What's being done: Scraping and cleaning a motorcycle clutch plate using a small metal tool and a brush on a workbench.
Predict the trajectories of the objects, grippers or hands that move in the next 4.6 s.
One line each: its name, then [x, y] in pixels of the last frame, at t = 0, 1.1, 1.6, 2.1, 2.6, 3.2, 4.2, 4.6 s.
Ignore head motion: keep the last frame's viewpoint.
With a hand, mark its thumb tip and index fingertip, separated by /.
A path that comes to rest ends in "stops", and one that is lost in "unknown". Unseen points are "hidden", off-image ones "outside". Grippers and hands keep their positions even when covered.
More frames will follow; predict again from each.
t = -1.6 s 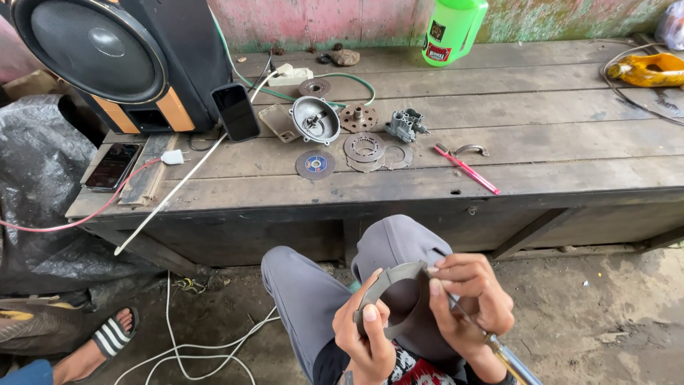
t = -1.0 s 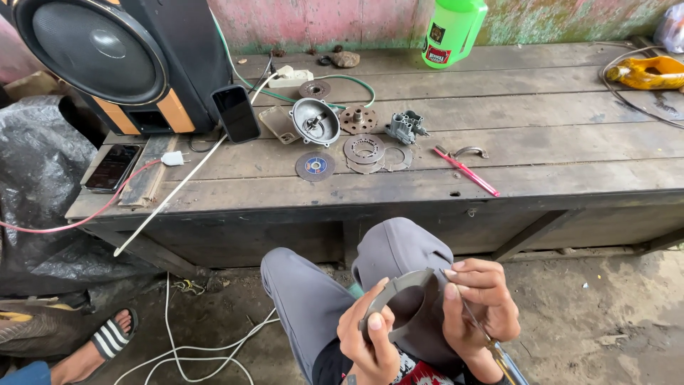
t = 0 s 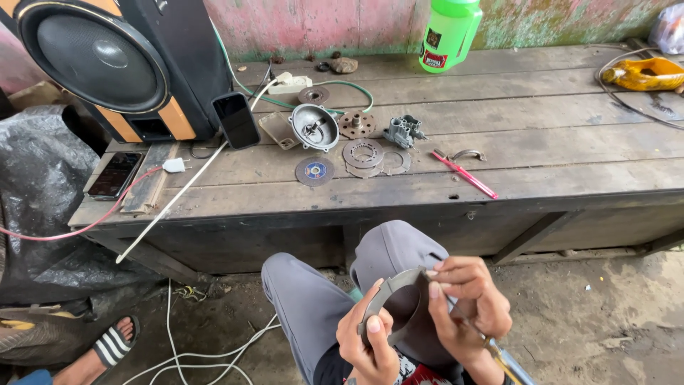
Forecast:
small metal screwdriver: [486, 341] [486, 342] [483, 342] [471, 346] [469, 347] [460, 342] [464, 349] [463, 348]
right hand: [433, 288]/[447, 302] [432, 287]/[447, 301] [431, 287]/[446, 303] [421, 302]/[435, 306] [411, 295]/[425, 309] [411, 293]/[427, 314] [413, 299]/[428, 315] [414, 301]/[430, 318]

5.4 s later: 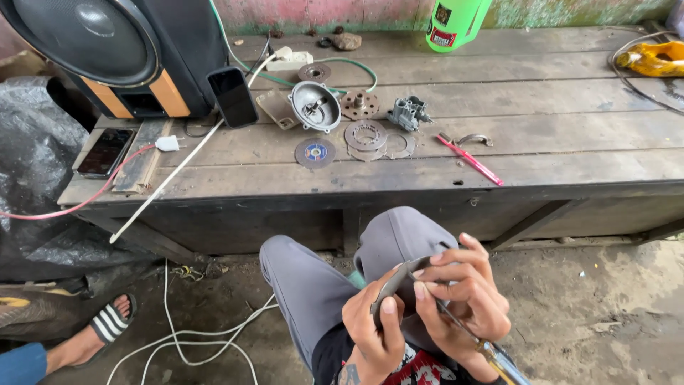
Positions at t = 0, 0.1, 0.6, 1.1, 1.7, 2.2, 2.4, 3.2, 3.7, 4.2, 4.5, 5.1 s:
grey ring-shaped clutch plate: [409, 286] [410, 287] [397, 294] [402, 286] stops
small metal screwdriver: [473, 336] [476, 333] [515, 337] [505, 344] [462, 336] [460, 338] [460, 334] [455, 335] [456, 334] [455, 334] [457, 332] [456, 339]
left hand: [392, 295]/[401, 268] [393, 296]/[402, 268] [368, 294]/[380, 282] [379, 278]/[389, 251] [388, 285]/[401, 262] [393, 286]/[403, 264] [393, 287]/[403, 266] [388, 284]/[398, 263] stops
right hand: [420, 285]/[438, 303] [420, 282]/[438, 300] [458, 287]/[462, 295] [462, 321]/[449, 304] [423, 308]/[433, 304] [424, 294]/[434, 307] [423, 290]/[434, 306] [421, 290]/[427, 305] [422, 292]/[430, 304] [421, 289]/[430, 302] [420, 290]/[429, 302] [422, 295]/[430, 308]

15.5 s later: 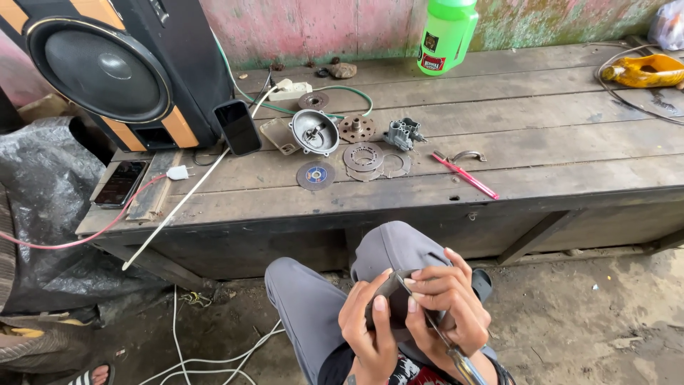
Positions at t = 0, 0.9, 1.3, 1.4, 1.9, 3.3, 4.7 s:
grey ring-shaped clutch plate: [401, 299] [403, 303] [392, 307] [392, 307] [394, 307] [333, 282] [340, 299]
small metal screwdriver: [445, 341] [443, 348] [472, 344] [466, 343] [477, 342] [425, 181] [427, 179]
pink toothbrush: [465, 175] [465, 175] [465, 175] [465, 175] [465, 175] [465, 175] [499, 222]
left hand: [384, 299]/[391, 277] [382, 300]/[391, 279] [370, 306]/[378, 281] [375, 306]/[377, 281] [377, 309]/[381, 282] [304, 295]/[299, 249] [323, 298]/[331, 265]
right hand: [411, 301]/[420, 313] [409, 312]/[418, 322] [436, 309]/[445, 312] [431, 309]/[442, 312] [434, 302]/[446, 310] [421, 183]/[433, 192] [478, 237]/[470, 230]

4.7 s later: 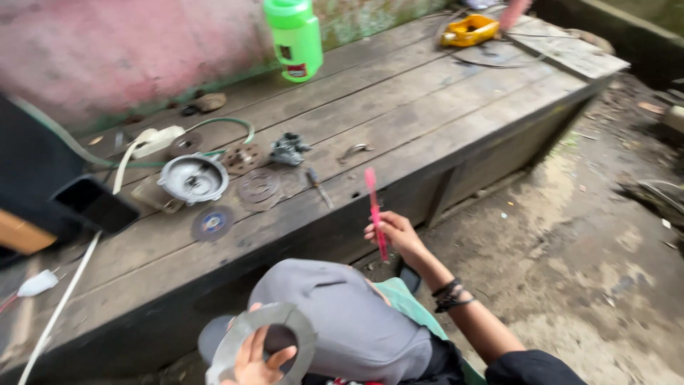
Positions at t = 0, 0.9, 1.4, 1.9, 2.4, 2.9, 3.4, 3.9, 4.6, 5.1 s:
grey ring-shaped clutch plate: [264, 351] [298, 350] [298, 346] [301, 347] [298, 344] [299, 346] [303, 346] [302, 345] [303, 346] [296, 349]
pink toothbrush: [376, 215] [245, 360] [267, 346] [261, 368] [296, 332] [275, 367] [288, 357] [314, 315] outside outside
left hand: [244, 361]/[244, 318] [279, 360]/[301, 368] [280, 358]/[301, 364] [281, 357]/[300, 336] [281, 359]/[297, 333] [282, 358]/[299, 333] [285, 358]/[302, 337] [284, 357]/[305, 347] [286, 359]/[302, 335] [284, 367]/[288, 319]
right hand: [381, 224]/[373, 220] [358, 285]/[377, 271] [361, 275]/[383, 263] [355, 293]/[376, 275] [366, 273]/[385, 258] [360, 285]/[379, 267] [360, 291]/[380, 268] [373, 269]/[391, 255] [359, 290]/[362, 297] [362, 291]/[367, 296]

